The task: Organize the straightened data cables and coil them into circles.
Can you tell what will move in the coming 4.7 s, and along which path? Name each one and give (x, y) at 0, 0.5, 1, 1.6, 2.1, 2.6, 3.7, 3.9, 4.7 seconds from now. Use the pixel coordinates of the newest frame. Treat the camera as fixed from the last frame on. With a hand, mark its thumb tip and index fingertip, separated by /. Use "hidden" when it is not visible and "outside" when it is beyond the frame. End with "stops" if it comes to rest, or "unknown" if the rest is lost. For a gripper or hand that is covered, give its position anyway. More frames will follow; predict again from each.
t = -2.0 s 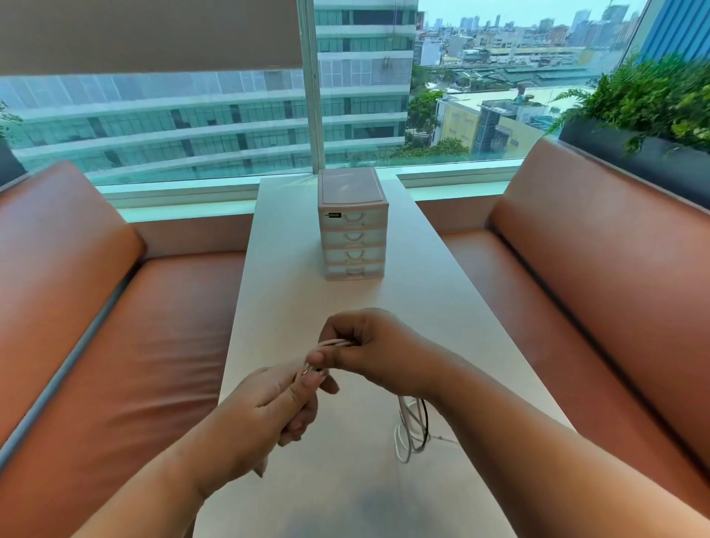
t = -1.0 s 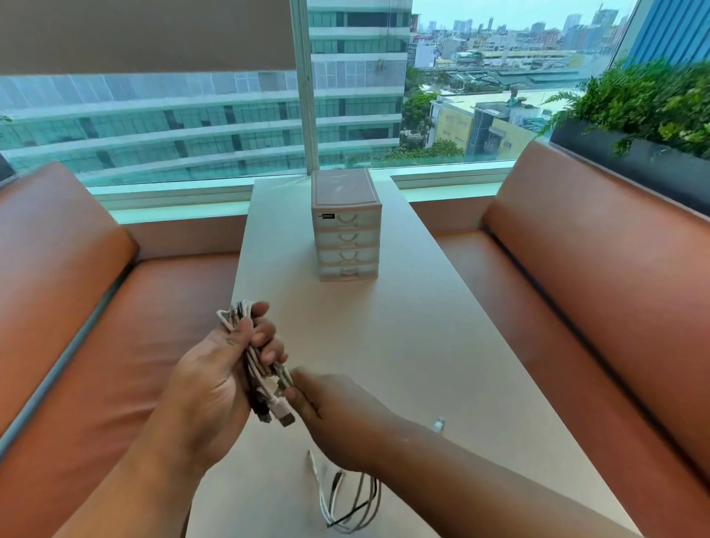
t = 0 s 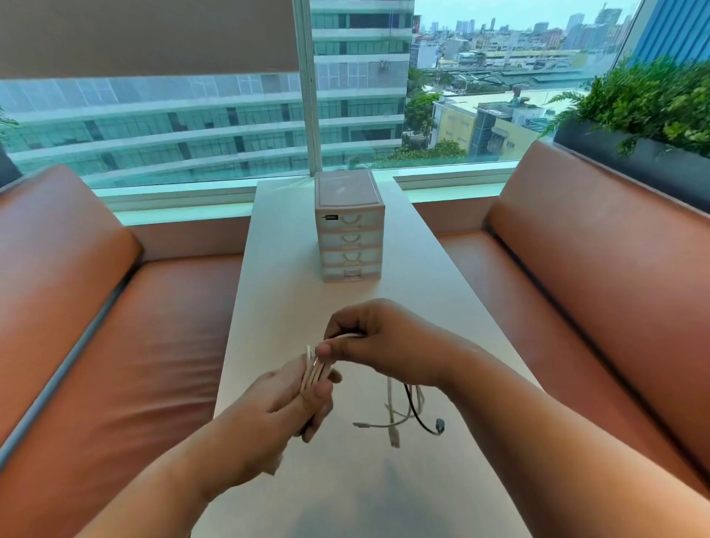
bundle of white and black data cables: (316, 369) (308, 382) (276, 364) (256, 357) (265, 360) (293, 381) (343, 383) (349, 386) (313, 374)
left hand: (331, 367)/(342, 381) (307, 339)/(314, 382) (240, 310)/(263, 339) (225, 303)/(241, 316) (269, 319)/(280, 316) (311, 340)/(328, 383) (349, 378)/(348, 372) (346, 367)/(347, 363) (303, 353)/(300, 376)
right hand: (312, 349)/(330, 360) (328, 333)/(330, 366) (310, 364)/(303, 389) (284, 397)/(302, 410) (307, 386)/(318, 391) (299, 389)/(298, 390) (303, 328)/(320, 335) (312, 329)/(332, 341) (332, 374)/(315, 335)

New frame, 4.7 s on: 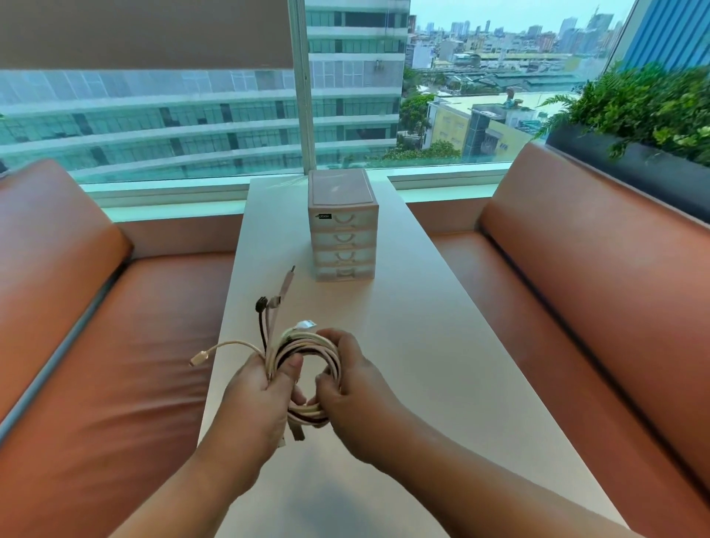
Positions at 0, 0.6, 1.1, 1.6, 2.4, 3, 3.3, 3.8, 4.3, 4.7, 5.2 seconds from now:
bundle of white and black data cables: (304, 375) (318, 476) (321, 451) (319, 407) (301, 377) (315, 370) (313, 363) (313, 368) (301, 365) stops
left hand: (294, 354)/(290, 377) (319, 417)/(325, 425) (326, 430)/(352, 409) (319, 393)/(325, 356) (284, 365)/(289, 353) (307, 362)/(302, 343) (297, 354)/(297, 334) (298, 357)/(297, 334) (289, 359)/(291, 337) (291, 367)/(291, 336) (288, 352)/(290, 342)
right hand: (323, 375)/(307, 335) (281, 398)/(254, 378) (319, 383)/(339, 402) (311, 386)/(294, 387) (343, 336)/(310, 361) (318, 377)/(319, 375) (318, 378)/(317, 373) (326, 396)/(302, 380) (315, 388)/(302, 382) (313, 390)/(294, 375) (316, 390)/(293, 371)

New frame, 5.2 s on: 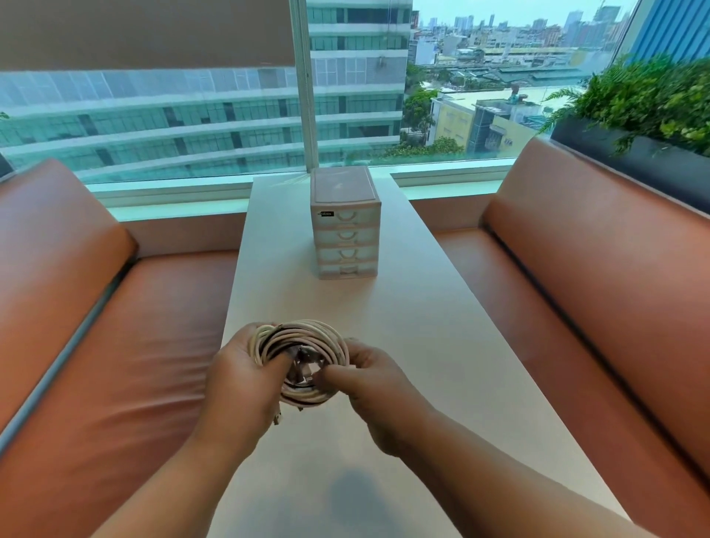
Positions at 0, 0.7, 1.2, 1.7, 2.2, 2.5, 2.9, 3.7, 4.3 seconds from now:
bundle of white and black data cables: (301, 362) (297, 363) (303, 361) (293, 357) (301, 364) (306, 368) (300, 366) (300, 366) (306, 375)
left hand: (290, 349)/(292, 339) (290, 356)/(286, 350) (294, 353)/(288, 342) (290, 354)/(283, 337) (292, 357)/(295, 345) (300, 358)/(299, 352) (295, 355)/(293, 351) (295, 357)/(287, 354) (319, 360)/(309, 360)
right hand: (318, 387)/(295, 368) (314, 384)/(316, 387) (317, 383)/(311, 369) (312, 383)/(309, 371) (314, 390)/(299, 367) (324, 394)/(305, 379) (315, 388)/(301, 372) (306, 371)/(301, 354) (320, 368)/(301, 366)

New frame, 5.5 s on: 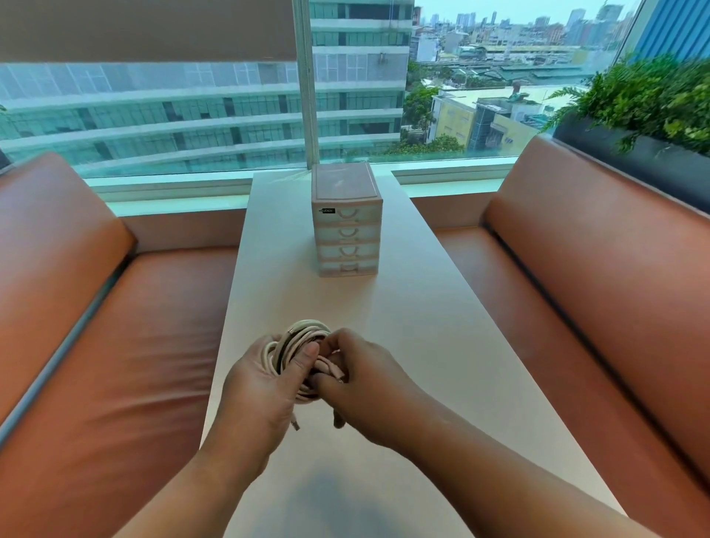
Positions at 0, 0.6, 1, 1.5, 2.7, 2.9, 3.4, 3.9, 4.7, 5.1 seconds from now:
bundle of white and black data cables: (300, 355) (312, 351) (316, 359) (312, 359) (321, 398) (327, 407) (346, 399) (358, 395) (372, 392) (359, 403)
left hand: (314, 345)/(306, 345) (330, 342)/(317, 339) (326, 363)/(315, 357) (334, 367)/(327, 346) (336, 401)/(342, 384) (339, 398)/(347, 389) (330, 347)/(345, 395) (347, 346)/(329, 407) (349, 414)/(355, 423) (348, 437)/(349, 441)
right hand: (312, 370)/(312, 358) (333, 355)/(320, 349) (333, 333)/(316, 366) (332, 353)/(330, 373) (340, 391)/(385, 411) (342, 394)/(387, 409) (367, 390)/(381, 391) (372, 379)/(385, 380) (395, 368)/(383, 355) (389, 373)/(383, 379)

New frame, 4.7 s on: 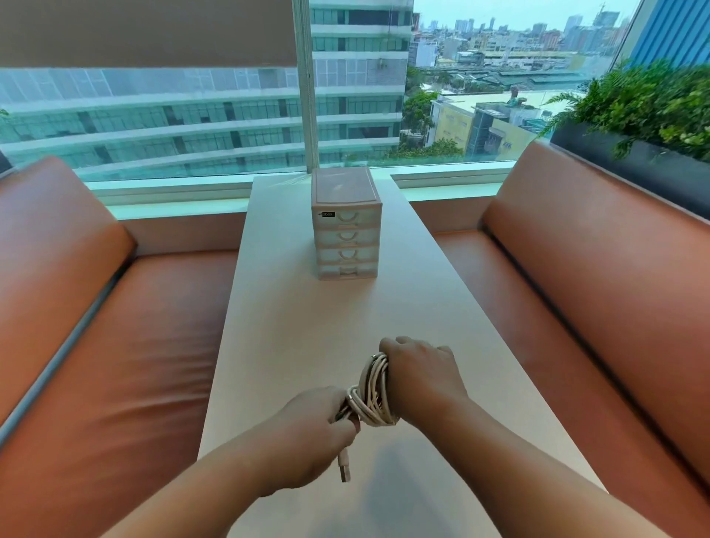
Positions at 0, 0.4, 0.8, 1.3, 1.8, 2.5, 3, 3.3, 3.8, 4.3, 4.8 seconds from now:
bundle of white and black data cables: (372, 394) (359, 405) (357, 400) (340, 387) (337, 408) (348, 428) (359, 402) (349, 383) (344, 381) (331, 375) (352, 375)
left hand: (349, 416)/(354, 425) (347, 439)/(349, 443) (331, 404)/(320, 416) (364, 403)/(349, 393) (331, 416)/(316, 429) (357, 427)/(349, 440) (343, 402)/(333, 411) (371, 374)/(360, 386) (347, 382)/(349, 380) (341, 366)/(344, 369) (330, 350)/(316, 400)
right hand: (394, 370)/(382, 357) (388, 375)/(382, 381) (366, 381)/(367, 361) (348, 376)/(363, 350) (360, 403)/(361, 374) (364, 421)/(336, 356) (365, 395)/(378, 388) (362, 370)/(383, 382) (351, 379)/(354, 372) (339, 372)/(349, 367) (361, 360)/(369, 366)

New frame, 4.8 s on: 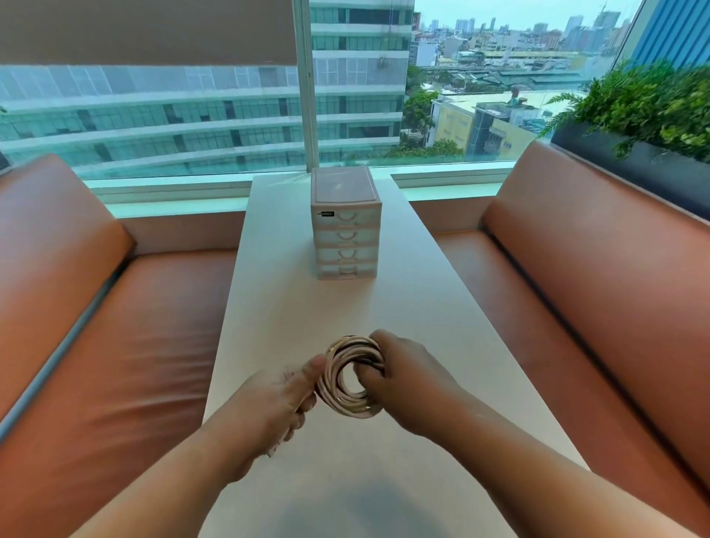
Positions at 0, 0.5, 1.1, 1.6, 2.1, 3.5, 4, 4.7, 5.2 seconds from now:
bundle of white and black data cables: (351, 376) (345, 400) (332, 378) (376, 351) (428, 357) (424, 331) (421, 344) (432, 357) (440, 363)
left hand: (328, 351)/(314, 401) (315, 392)/(274, 432) (305, 369)/(321, 393) (374, 356)/(378, 360) (429, 333)/(405, 361) (408, 303)/(412, 297) (425, 326)/(412, 316) (466, 353)/(439, 330) (465, 380)/(452, 348)
right hand: (359, 361)/(368, 368) (359, 386)/(359, 369) (366, 358)/(363, 351) (372, 350)/(389, 328) (416, 352)/(429, 341) (440, 327)/(441, 318) (450, 342)/(445, 317) (456, 352)/(447, 326) (461, 344)/(447, 335)

